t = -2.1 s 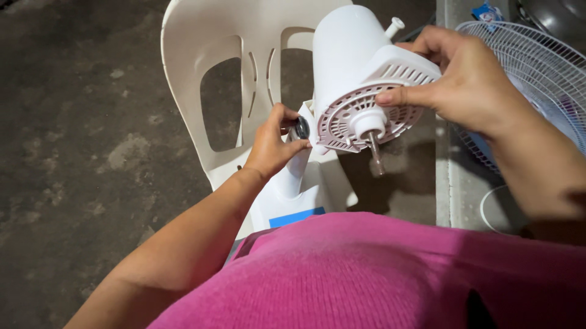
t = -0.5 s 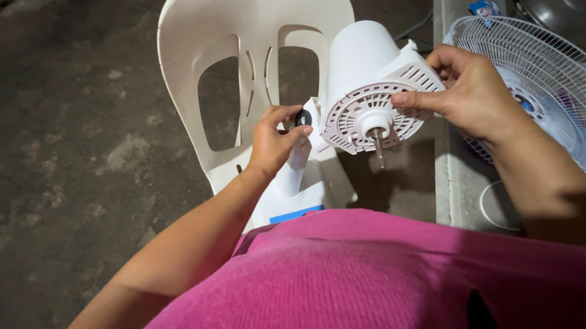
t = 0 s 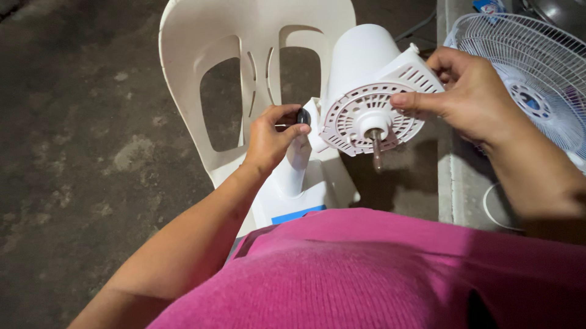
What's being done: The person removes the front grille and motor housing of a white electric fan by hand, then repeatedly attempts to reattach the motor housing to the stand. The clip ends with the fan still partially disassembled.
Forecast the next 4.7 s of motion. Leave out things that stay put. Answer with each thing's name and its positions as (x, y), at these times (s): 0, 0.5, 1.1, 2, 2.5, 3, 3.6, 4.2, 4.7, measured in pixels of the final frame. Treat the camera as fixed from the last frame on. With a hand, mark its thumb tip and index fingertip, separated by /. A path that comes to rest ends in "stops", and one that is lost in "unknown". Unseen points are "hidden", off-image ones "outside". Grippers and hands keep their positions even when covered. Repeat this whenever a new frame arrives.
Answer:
white fan motor housing: (374, 90) (366, 88) (359, 89) (361, 86) (355, 92) (371, 88) (374, 94) (348, 96) (357, 90)
left hand: (306, 130)/(299, 109) (306, 130)/(299, 109) (302, 136)/(289, 113) (302, 152)/(299, 115) (300, 148)/(298, 112) (304, 142)/(299, 108) (297, 117)/(299, 114) (296, 130)/(302, 123) (297, 126)/(300, 125)
right hand: (398, 102)/(415, 88) (389, 106)/(402, 88) (379, 106)/(397, 90) (386, 118)/(401, 89) (376, 138)/(394, 84) (393, 88)/(414, 66) (392, 115)/(415, 98) (345, 150)/(375, 98) (365, 144)/(377, 109)

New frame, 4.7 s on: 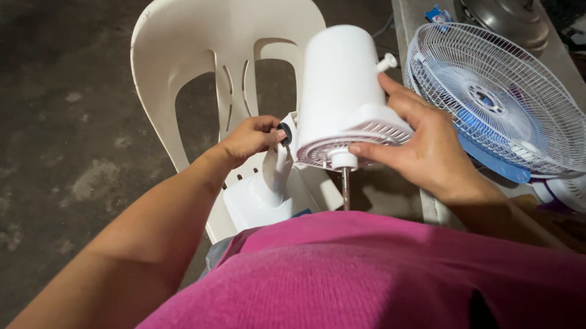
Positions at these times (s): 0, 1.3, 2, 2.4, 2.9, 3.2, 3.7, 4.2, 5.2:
white fan motor housing: (344, 99) (349, 99) (339, 93) (346, 95) (336, 96) (341, 95) (373, 81) (362, 79) (311, 88)
small black round knob: (284, 133) (280, 126) (273, 126) (279, 122) (277, 128) (280, 127) (251, 122) (258, 115) (261, 141)
left hand: (284, 133)/(286, 132) (277, 127)/(283, 122) (270, 126)/(278, 122) (278, 124)/(282, 119) (278, 128)/(282, 122) (277, 129)/(283, 121) (250, 126)/(261, 117) (253, 114)/(273, 107) (270, 117)/(283, 118)
right hand: (356, 152)/(365, 116) (368, 155)/(382, 145) (358, 151)/(372, 128) (362, 145)/(374, 105) (351, 158)/(375, 143) (357, 145)/(370, 111) (399, 118)/(414, 90) (385, 102)/(400, 67) (328, 115)/(340, 57)

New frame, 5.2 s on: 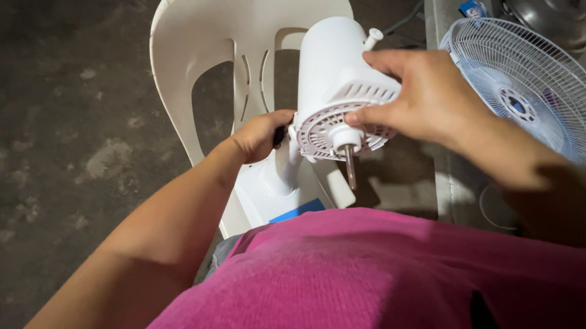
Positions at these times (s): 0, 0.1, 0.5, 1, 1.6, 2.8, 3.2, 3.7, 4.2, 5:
white fan motor housing: (339, 90) (346, 88) (376, 86) (378, 96) (382, 97) (376, 101) (376, 102) (374, 100) (372, 98) (376, 99)
small black round knob: (278, 136) (276, 132) (279, 119) (293, 113) (304, 114) (290, 112) (295, 118) (301, 121) (299, 118) (291, 114)
left hand: (289, 113)/(303, 115) (285, 121)/(295, 112) (296, 131)/(293, 108) (308, 130)/(294, 98) (309, 128)/(302, 102) (290, 118)/(287, 108) (284, 113)/(287, 107) (301, 129)/(299, 112) (298, 124)/(292, 113) (298, 126)/(291, 109)
right hand: (355, 120)/(373, 59) (358, 126)/(374, 58) (387, 132)/(413, 76) (389, 135)/(417, 92) (395, 130)/(418, 98) (389, 130)/(410, 95) (389, 132)/(411, 97) (388, 131)/(412, 90) (387, 134)/(410, 90) (390, 126)/(413, 90)

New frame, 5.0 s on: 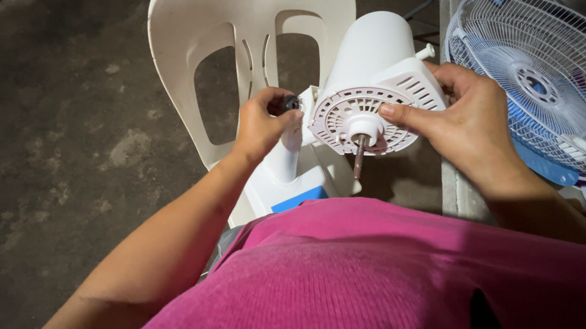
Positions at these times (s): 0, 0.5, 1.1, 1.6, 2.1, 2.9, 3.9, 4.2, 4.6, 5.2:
white fan motor housing: (374, 84) (372, 85) (369, 82) (377, 85) (366, 78) (358, 77) (348, 68) (353, 73) (351, 64) (347, 56)
small black round knob: (290, 103) (290, 105) (300, 107) (303, 109) (300, 115) (298, 115) (299, 122) (297, 121) (296, 117) (299, 115)
left hand: (297, 115)/(290, 98) (298, 115)/(290, 100) (305, 110)/(292, 101) (294, 110)/(287, 106) (298, 123)/(295, 104) (296, 120)/(291, 116) (295, 120)/(292, 109) (294, 119)/(287, 106) (292, 113)/(290, 112) (297, 127)/(295, 108)
right hand: (387, 112)/(412, 74) (386, 115)/(411, 75) (381, 115)/(410, 70) (390, 112)/(412, 73) (380, 125)/(405, 68) (369, 143)/(390, 121) (378, 128)/(399, 100) (377, 139)/(394, 68) (378, 123)/(392, 52) (366, 61)/(383, 24)

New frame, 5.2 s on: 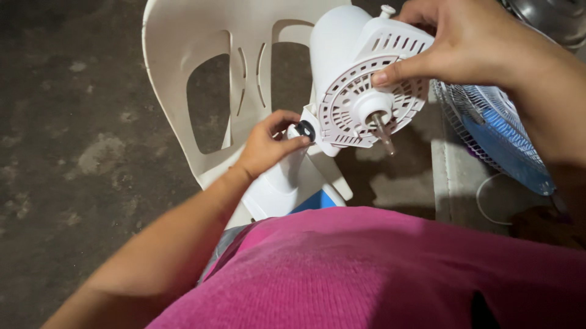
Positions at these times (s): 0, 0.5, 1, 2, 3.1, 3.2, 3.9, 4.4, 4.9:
white fan motor housing: (362, 77) (361, 73) (373, 84) (381, 88) (377, 113) (379, 117) (387, 119) (402, 111) (410, 104)
small black round knob: (305, 131) (304, 130) (303, 128) (293, 181) (308, 182) (301, 183) (296, 160) (291, 138) (281, 115)
left hand: (304, 142)/(300, 123) (312, 143)/(297, 126) (312, 142)/(292, 120) (296, 131)/(298, 123) (285, 195)/(298, 184) (287, 203)/(298, 187) (281, 207)/(288, 197) (287, 143)/(284, 133) (278, 120)/(277, 109)
right hand: (382, 83)/(395, 47) (385, 91)/(392, 37) (404, 132)/(410, 72) (405, 133)/(420, 76) (396, 133)/(413, 106) (400, 137)/(416, 105) (407, 134)/(419, 108) (416, 133)/(441, 101) (429, 117)/(452, 80)

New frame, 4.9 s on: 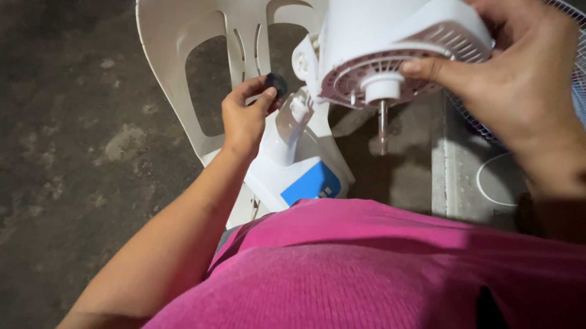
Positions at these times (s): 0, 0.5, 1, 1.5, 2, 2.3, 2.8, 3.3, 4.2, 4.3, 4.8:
white fan motor housing: (389, 50) (368, 52) (366, 50) (362, 52) (354, 52) (354, 52) (368, 54) (369, 56) (375, 51) (377, 51) (369, 53)
small black round knob: (275, 86) (277, 94) (270, 80) (280, 82) (278, 87) (282, 86) (258, 87) (261, 89) (288, 79) (290, 75) (286, 85)
left hand: (272, 91)/(272, 80) (274, 95)/(267, 84) (278, 93)/(265, 90) (282, 92)/(271, 73) (279, 95)/(271, 75) (284, 99)/(275, 78) (255, 85)/(253, 82) (260, 95)/(256, 81) (282, 85)/(282, 67) (287, 87)/(282, 67) (285, 83)/(280, 77)
right hand: (409, 63)/(432, 20) (395, 74)/(415, 18) (386, 66)/(410, 23) (381, 73)/(403, 16) (372, 80)/(389, 12) (372, 79)/(392, 17) (393, 80)/(408, 41) (394, 79)/(408, 45) (400, 69)/(416, 33) (402, 65)/(418, 29) (392, 72)/(408, 26)

